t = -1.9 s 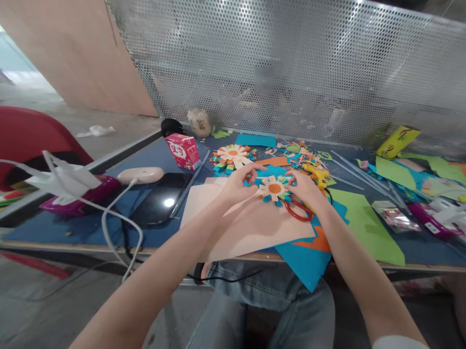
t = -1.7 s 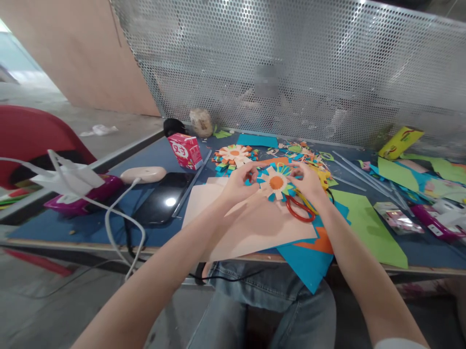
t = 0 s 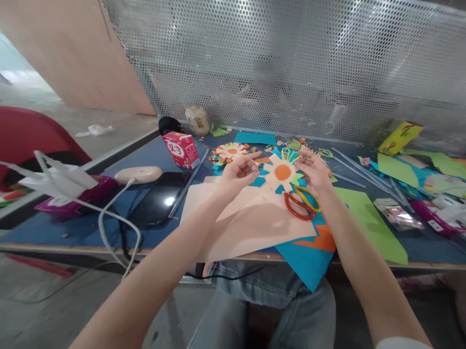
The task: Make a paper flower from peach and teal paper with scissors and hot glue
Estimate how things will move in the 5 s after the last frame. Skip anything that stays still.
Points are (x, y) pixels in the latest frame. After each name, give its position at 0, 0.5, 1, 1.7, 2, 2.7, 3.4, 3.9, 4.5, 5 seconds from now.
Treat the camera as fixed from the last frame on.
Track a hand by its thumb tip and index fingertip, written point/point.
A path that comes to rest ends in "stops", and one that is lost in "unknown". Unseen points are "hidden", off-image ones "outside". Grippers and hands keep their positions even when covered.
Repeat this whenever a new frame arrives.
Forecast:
layered peach and teal paper flower with orange center: (282, 173) (281, 173) (281, 173) (281, 174) (281, 174) (283, 172) (286, 173) (286, 181) (285, 183) (284, 185)
left hand: (260, 175)/(260, 155) (257, 177)/(261, 154) (258, 176)/(261, 153) (263, 177)/(262, 153) (262, 175)/(260, 158) (265, 175)/(264, 160) (255, 165)/(260, 166) (185, 216)/(197, 217) (106, 249)/(134, 212) (120, 244)/(146, 207)

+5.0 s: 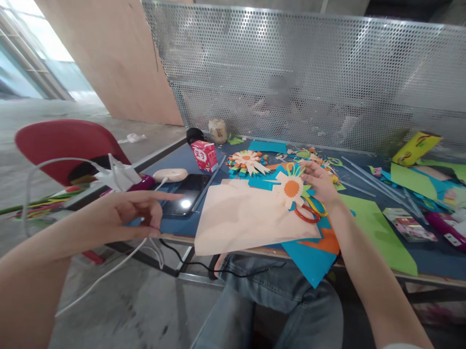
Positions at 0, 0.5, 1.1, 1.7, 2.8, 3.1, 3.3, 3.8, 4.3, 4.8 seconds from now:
layered peach and teal paper flower with orange center: (291, 189) (289, 190) (286, 183) (283, 180) (277, 182) (277, 182) (281, 178) (300, 165) stops
left hand: (163, 224)/(181, 198) (274, 199)/(271, 187) (278, 182)/(274, 176) (273, 177)/(269, 171) (269, 175)/(268, 172) (269, 175)/(267, 170) (265, 169)/(261, 163) (266, 169)/(258, 168) (267, 173)/(256, 165) (268, 173)/(259, 158)
right hand: (299, 176)/(301, 167) (298, 177)/(300, 168) (299, 173)/(303, 165) (297, 173)/(300, 165) (282, 187)/(284, 181) (282, 185)/(285, 181) (285, 181)/(290, 179) (302, 170)/(304, 169) stops

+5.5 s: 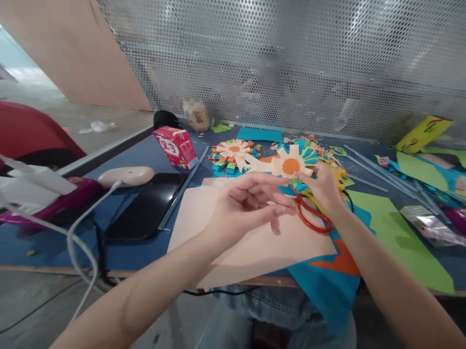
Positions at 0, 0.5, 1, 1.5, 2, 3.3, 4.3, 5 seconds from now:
left hand: (287, 208)/(284, 185) (293, 227)/(280, 213) (293, 225)/(286, 211) (291, 225)/(267, 222) (290, 225)/(264, 222) (294, 232)/(279, 213) (295, 231)/(284, 214) (297, 236)/(287, 214)

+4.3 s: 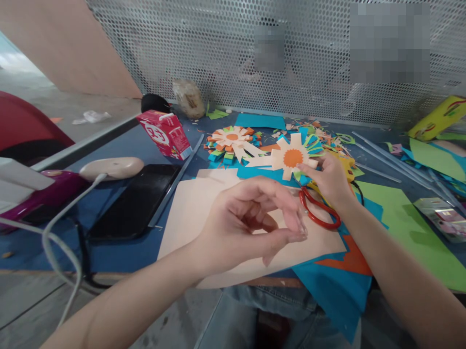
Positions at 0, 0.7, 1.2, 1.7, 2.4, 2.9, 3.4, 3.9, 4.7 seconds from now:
layered peach and teal paper flower with orange center: (293, 158) (293, 158) (293, 158) (293, 158) (293, 159) (295, 157) (292, 158) (296, 156) (301, 150)
left hand: (307, 238)/(293, 216) (309, 244)/(298, 217) (311, 241)/(303, 221) (294, 222)/(301, 212) (312, 251)/(319, 193) (309, 240)/(300, 156) (311, 269)/(308, 171) unknown
right hand: (295, 164)/(300, 164) (297, 164)/(299, 163) (296, 165)/(302, 166) (296, 164)/(301, 165) (297, 163)/(301, 165) (299, 164)/(301, 164) (297, 164)/(302, 165) (302, 161)/(307, 162) (307, 157)/(310, 154)

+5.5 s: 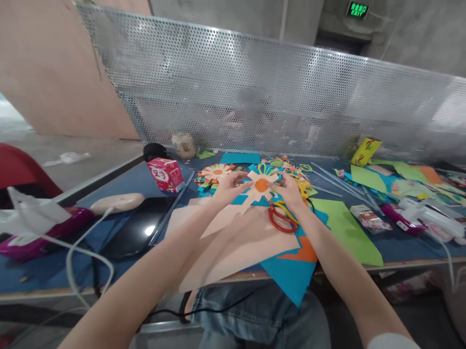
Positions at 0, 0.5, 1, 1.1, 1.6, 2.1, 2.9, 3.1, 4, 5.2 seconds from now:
layered peach and teal paper flower with orange center: (261, 185) (256, 186) (262, 181) (264, 180) (288, 163) (283, 167) (248, 198) (236, 212) stops
teal paper strip: (238, 198) (238, 198) (238, 198) (238, 198) (238, 198) (241, 188) (214, 162) (210, 166) (212, 161) (199, 163)
left hand: (254, 184)/(249, 177) (249, 179)/(246, 175) (236, 172)/(235, 172) (233, 169)/(235, 172) (247, 197)/(247, 189) (243, 199)/(249, 187) (195, 156)/(191, 156) (203, 160)/(203, 158) (212, 160)/(213, 155) (208, 159)/(207, 156)
right hand: (268, 184)/(272, 175) (261, 192)/(266, 182) (266, 186)/(273, 175) (268, 183)/(276, 174) (290, 169)/(298, 166) (286, 171)/(292, 168) (261, 198)/(261, 187) (257, 205)/(252, 196) unknown

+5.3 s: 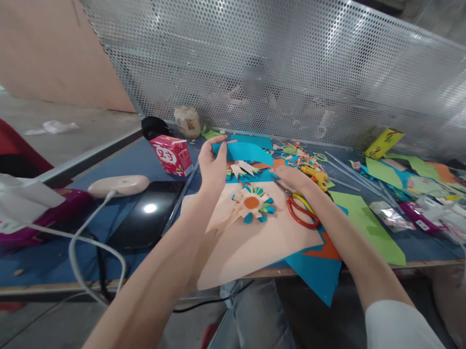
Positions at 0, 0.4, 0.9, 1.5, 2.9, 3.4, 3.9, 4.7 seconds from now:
right hand: (275, 177)/(270, 177) (275, 178)/(273, 179) (278, 173)/(271, 171) (277, 174)/(269, 172) (281, 173)/(276, 167) (281, 173)/(273, 171) (279, 176)/(276, 176) (293, 168)/(291, 167)

